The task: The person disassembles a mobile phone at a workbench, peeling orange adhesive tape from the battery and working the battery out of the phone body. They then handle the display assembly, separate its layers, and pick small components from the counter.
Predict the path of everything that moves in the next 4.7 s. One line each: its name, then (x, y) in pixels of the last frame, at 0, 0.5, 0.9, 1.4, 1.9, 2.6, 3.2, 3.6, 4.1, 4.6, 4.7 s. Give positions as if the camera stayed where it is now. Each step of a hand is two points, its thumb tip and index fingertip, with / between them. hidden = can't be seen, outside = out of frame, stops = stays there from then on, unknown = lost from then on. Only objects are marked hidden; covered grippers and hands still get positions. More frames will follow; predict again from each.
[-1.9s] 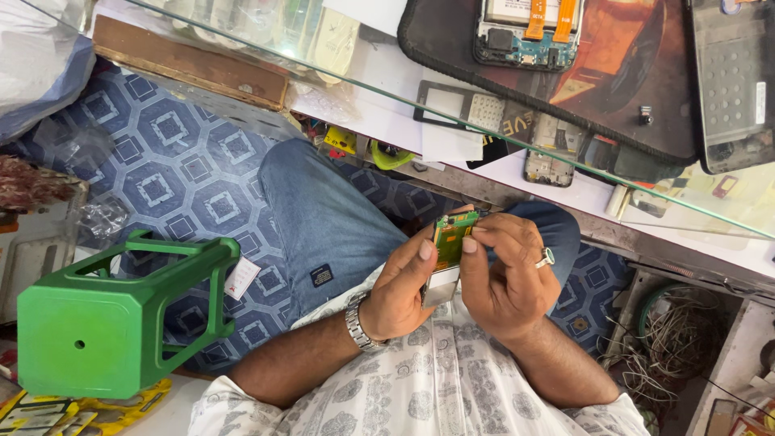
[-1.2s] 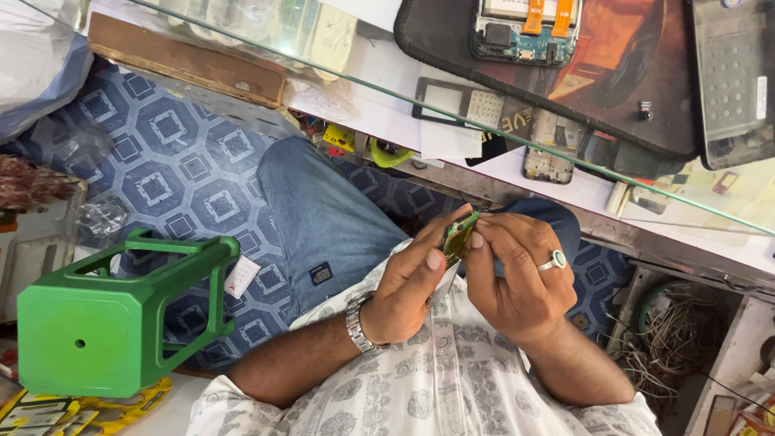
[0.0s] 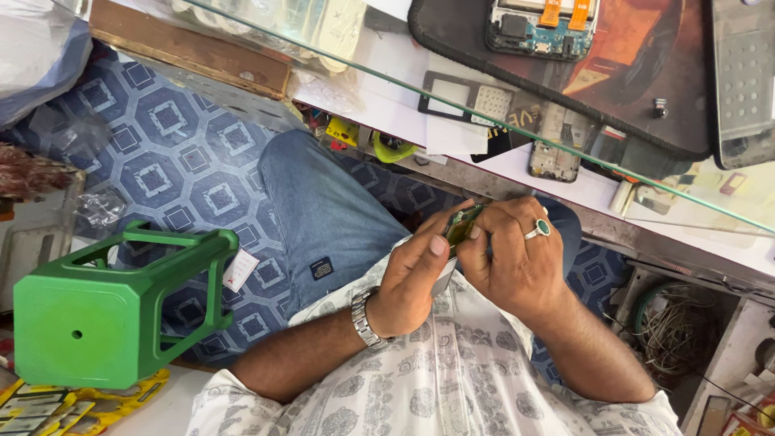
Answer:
left hand: (440, 243)/(473, 211) (425, 232)/(473, 224) (427, 235)/(474, 215) (428, 231)/(470, 210) (424, 223)/(469, 204) (429, 234)/(468, 208) (429, 233)/(473, 209) (429, 235)/(474, 213) (429, 233)/(477, 214) (426, 228)/(473, 216) (424, 234)/(468, 210)
right hand: (477, 223)/(483, 220) (471, 237)/(481, 225) (469, 227)/(475, 226) (465, 230)/(474, 226) (459, 228)/(474, 216) (470, 222)/(474, 218) (470, 223)/(474, 221) (472, 226)/(474, 224) (470, 226)/(471, 227) (459, 228)/(477, 222) (461, 226)/(472, 220)

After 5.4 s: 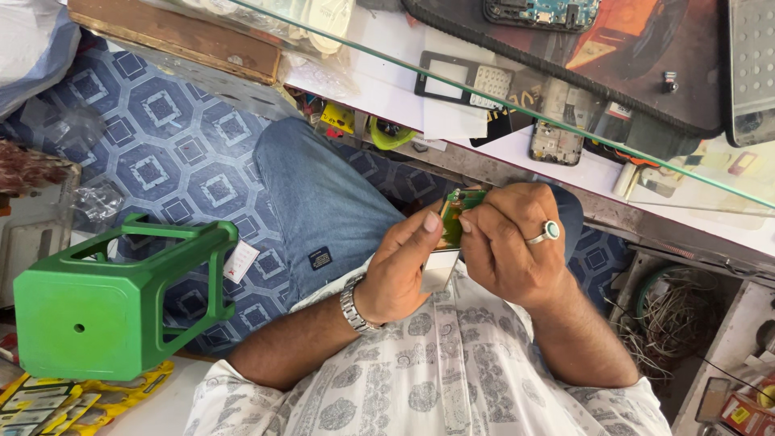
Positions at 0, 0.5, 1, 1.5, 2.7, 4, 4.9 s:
green phone circuit board with display: (449, 236) (446, 235) (447, 232) (447, 231) (446, 233) (436, 241) (390, 246)
left hand: (430, 213)/(480, 206) (433, 204)/(471, 222) (430, 208)/(471, 196) (427, 207)/(473, 196) (428, 207)/(466, 212) (413, 215)/(448, 221) (365, 218)/(408, 211)
right hand: (468, 210)/(472, 207) (470, 208)/(475, 206) (462, 204)/(479, 199) (464, 204)/(472, 199) (483, 202)/(472, 184) (464, 215)/(451, 190) (730, 184)/(762, 177)

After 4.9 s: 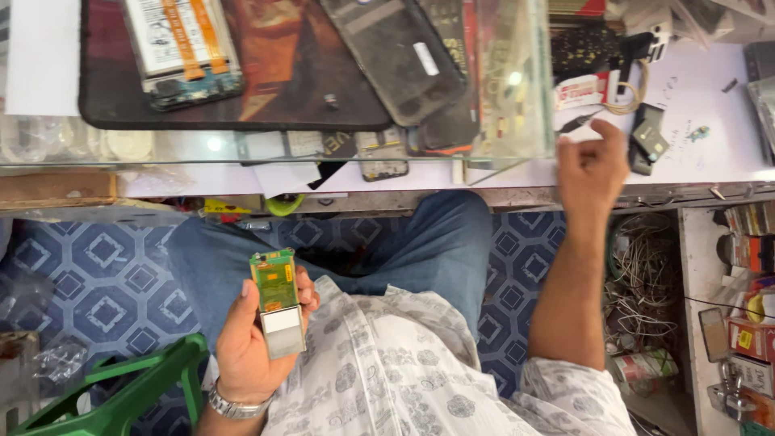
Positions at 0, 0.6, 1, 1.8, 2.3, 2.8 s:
green phone circuit board with display: (279, 303) (304, 322) (304, 318) (296, 313) (283, 314) (283, 292)
white strip with yellow dots: hidden (481, 82) (481, 82) (535, 101) (497, 102) hidden
left hand: (244, 286)/(287, 265) (270, 303)/(315, 281) (274, 299)/(316, 277) (265, 294)/(304, 268) (250, 297)/(290, 270) (252, 273)/(294, 262)
right hand: (567, 138)/(588, 123) (548, 110)/(571, 113) (493, 140)/(505, 141) (526, 140)/(541, 148) (529, 149)/(533, 146) (449, 239)/(454, 244)

